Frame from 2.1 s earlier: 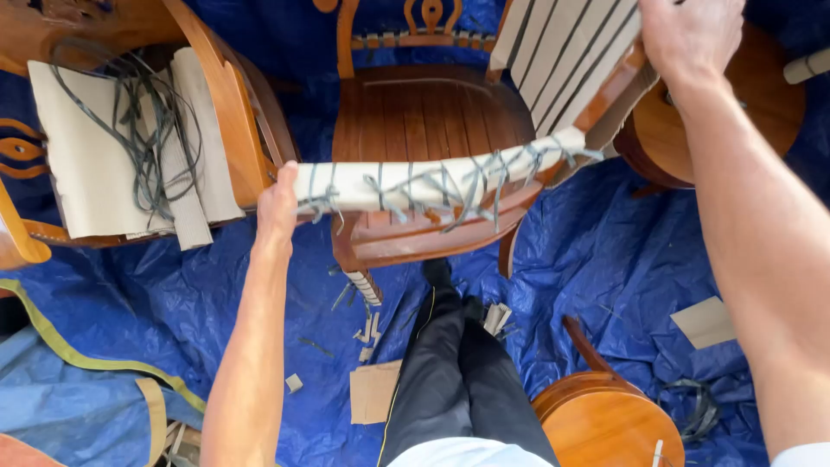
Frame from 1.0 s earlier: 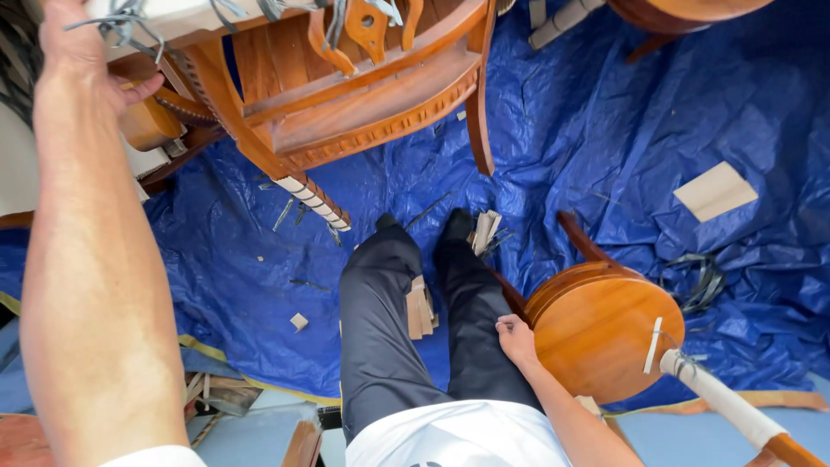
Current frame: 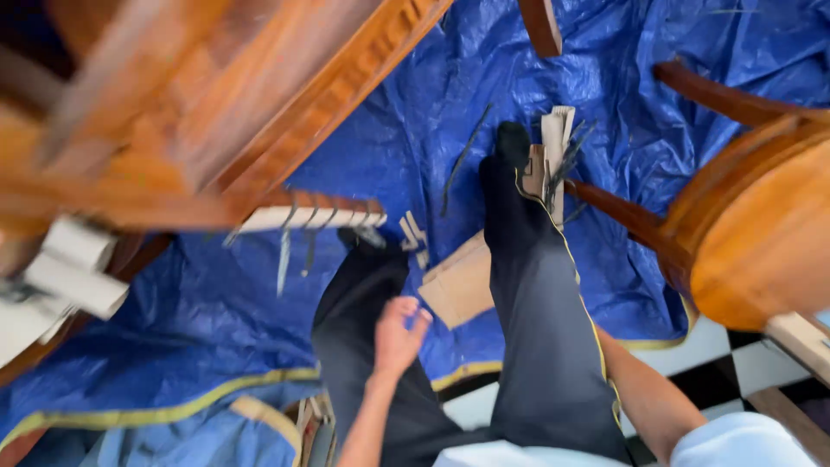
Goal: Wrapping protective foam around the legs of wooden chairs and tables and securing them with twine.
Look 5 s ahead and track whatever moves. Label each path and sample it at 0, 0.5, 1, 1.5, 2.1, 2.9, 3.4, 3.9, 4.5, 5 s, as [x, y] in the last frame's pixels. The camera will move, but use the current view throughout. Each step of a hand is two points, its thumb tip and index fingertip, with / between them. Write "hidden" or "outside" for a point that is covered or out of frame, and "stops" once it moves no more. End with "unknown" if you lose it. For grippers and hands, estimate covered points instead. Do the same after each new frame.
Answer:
flat brown cardboard sheet: [460, 283] [458, 305] [460, 304] [436, 309] [494, 300] stops
wide pale ribbed wrapping strip: [563, 136] [563, 136] [563, 136] [563, 136] [538, 208] [559, 150] [559, 150] [559, 150] [559, 150] [518, 146]
narrow pale wrapping strip: [552, 156] [552, 156] [552, 156] [552, 156] [532, 226] [514, 197] stops
brown cardboard piece with fragile symbol: [533, 173] [533, 173] [533, 173] [533, 173] [522, 264] [534, 234] stops
bundle of dark grey twine: [568, 158] [568, 158] [568, 158] [568, 158] [546, 241] [554, 197] [577, 221] [555, 243] stops
left hand: [421, 315]/[411, 303] [456, 320]/[440, 278] [451, 321]/[444, 291] [436, 287]/[432, 275] [429, 269]/[427, 265] [427, 270]/[426, 260] [492, 273]/[504, 252] [524, 275]/[531, 249] [517, 242]/[522, 220] [516, 236]/[521, 216]
right hand: [560, 281]/[566, 271] [518, 234]/[521, 225] [505, 262]/[506, 254] [519, 287]/[534, 283] [517, 248]/[533, 241] [544, 192]/[543, 190] [545, 194]/[547, 190] [564, 154]/[570, 148] [536, 173]/[535, 166] [523, 170]/[531, 161]

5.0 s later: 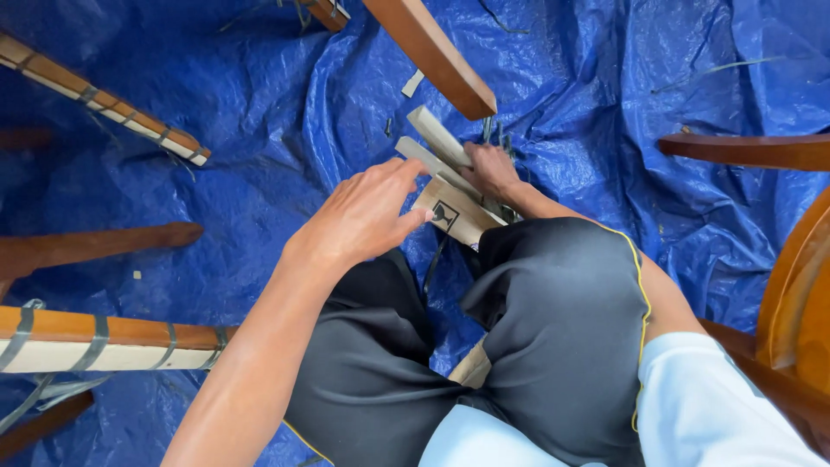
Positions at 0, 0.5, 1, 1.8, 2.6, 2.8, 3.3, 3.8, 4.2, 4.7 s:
wide pale ribbed wrapping strip: [441, 137] [503, 128] [458, 71] [457, 37] [400, 36] [392, 35] [399, 33] [390, 30] [383, 31] [394, 31]
left hand: [425, 212]/[421, 174] [411, 193]/[405, 158] [441, 77]/[419, 53] outside outside outside [74, 8]/outside [120, 22]/[133, 27] outside outside
right hand: [461, 166]/[468, 151] [512, 147]/[512, 131] outside outside [421, 41]/[410, 48] [411, 35]/[406, 46] [415, 23]/[411, 34] [410, 18]/[401, 27] [402, 19]/[397, 33] [396, 20]/[396, 29]

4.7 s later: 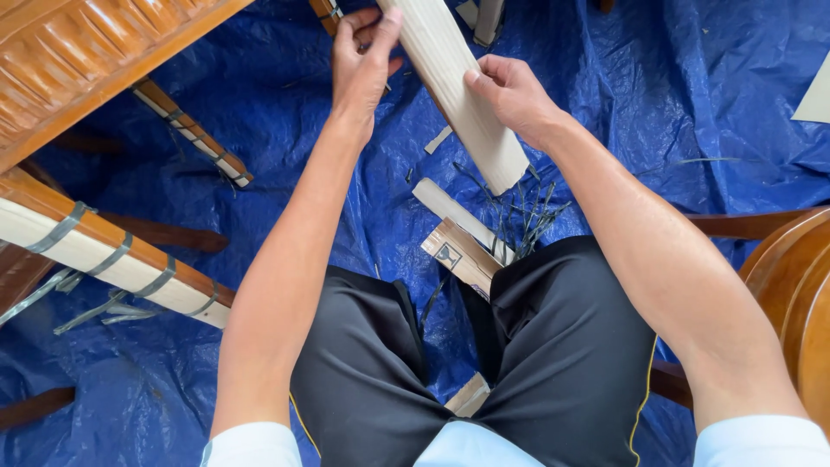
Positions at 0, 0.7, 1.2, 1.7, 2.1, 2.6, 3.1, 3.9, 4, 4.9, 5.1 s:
wide pale ribbed wrapping strip: [458, 84] [435, 83] [437, 85] [438, 91] [442, 90] [446, 98] [460, 125] [445, 82] [445, 83] [439, 84] [413, 101]
single strand of grey twine: hidden hidden hidden hidden hidden hidden hidden [517, 200] [533, 175] [566, 140] [583, 208]
left hand: [385, 8]/[383, 9] [407, 27]/[375, 30] [415, 26]/[375, 19] [399, 25]/[376, 31] [429, 41]/[390, 14] [442, 55]/[419, 45] [456, 75]/[454, 88] [468, 62]/[456, 61] [467, 63]/[456, 64] [473, 85]/[464, 90] [444, 79]/[432, 81]
right hand: [464, 76]/[460, 84] [448, 76]/[463, 62] [435, 127]/[465, 80] [444, 150]/[474, 114] [444, 149]/[469, 122] [445, 146]/[468, 127] [477, 147]/[479, 131] [530, 204]/[528, 206] [538, 182]/[530, 188] [600, 138]/[585, 151] [591, 198]/[601, 186]

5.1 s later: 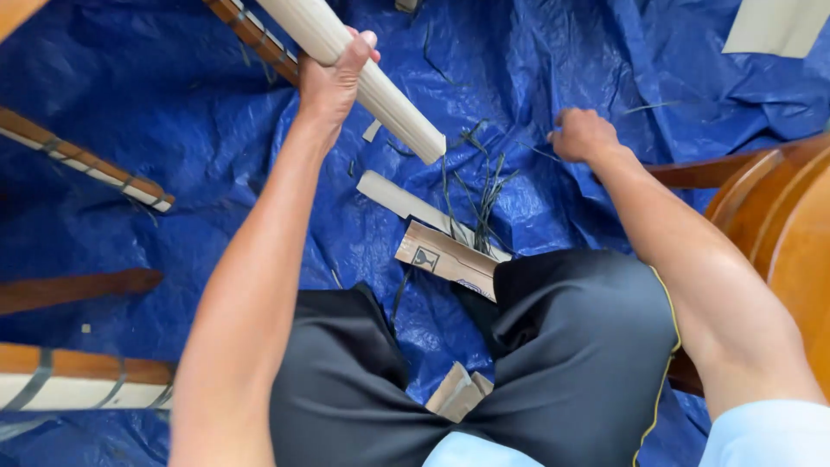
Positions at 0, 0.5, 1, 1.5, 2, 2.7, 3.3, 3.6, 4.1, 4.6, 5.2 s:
wide pale ribbed wrapping strip: [345, 62] outside [310, 32] [354, 32] [358, 35] [350, 38] [359, 33] [359, 37] [358, 38] [358, 35] [355, 32]
single strand of grey twine: [542, 150] [458, 136] [440, 48] outside [428, 29] [404, 40] [402, 37] [400, 45] [398, 49] [385, 46] [372, 34]
left hand: [373, 31]/[362, 36] [371, 54]/[356, 51] [378, 67]/[368, 69] [404, 36]/[391, 38] [409, 43]/[397, 43] [400, 39]/[391, 35] [398, 34]/[389, 33] [394, 30]/[385, 30] [392, 28]/[388, 33] [383, 31]/[361, 67] [360, 45]/[348, 83]
right hand: [549, 139]/[557, 126] [497, 117]/[489, 109] [465, 52]/[459, 54] [461, 4]/[462, 1] [441, 23]/[442, 41] [397, 43]/[380, 32] [405, 33]/[406, 30] [408, 44]/[405, 42] [398, 64]/[398, 48] [385, 62]/[391, 35] [380, 40]/[394, 35]

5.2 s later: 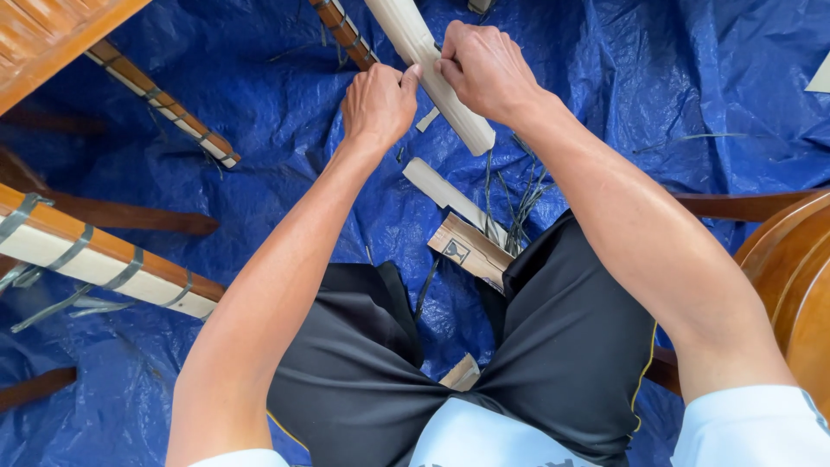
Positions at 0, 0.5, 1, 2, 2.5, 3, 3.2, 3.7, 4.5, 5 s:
wide pale ribbed wrapping strip: [421, 52] [421, 47] [417, 38] [432, 81] [433, 61] stops
single strand of grey twine: [434, 54] [427, 64] [417, 69] [425, 60] [431, 58] [419, 55] [426, 58] [433, 97] [440, 77] [470, 34]
left hand: [422, 63]/[404, 95] [417, 71]/[409, 77] [415, 56]/[408, 64] [436, 87]/[426, 75] [427, 92]/[412, 86] [344, 37]/[350, 50] [353, 38]/[357, 49] [419, 50]/[420, 48] [386, 65]/[379, 69] [457, 41]/[452, 40]
right hand: [441, 61]/[456, 58] [435, 70]/[436, 56] [418, 86]/[422, 62] [414, 29]/[416, 54] [452, 10]/[440, 36] [452, 14]/[451, 35] [458, 17]/[456, 36] [444, 55]/[433, 67] [471, 14]/[458, 24] outside/[469, 13]

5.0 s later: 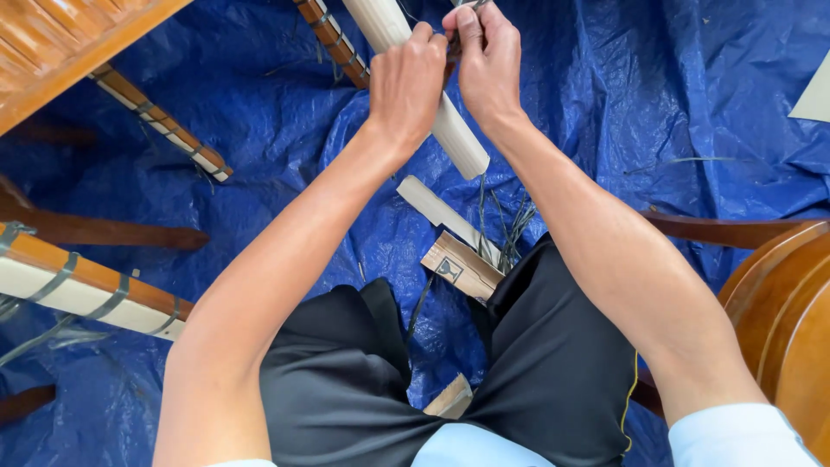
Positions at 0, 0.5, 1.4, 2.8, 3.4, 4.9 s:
single strand of grey twine: [451, 45] [424, 54] [411, 74] [423, 69] [426, 71] [431, 76]
left hand: [439, 52]/[434, 50] [425, 64]/[418, 61] [390, 115]/[384, 116] [409, 83]/[403, 85] [416, 83]/[419, 73] [416, 68]/[419, 72]
right hand: [462, 8]/[451, 25] [483, 21]/outside [426, 71]/[417, 67] [428, 60]/[421, 64] [429, 74]/[431, 76] [432, 83]/[436, 74]

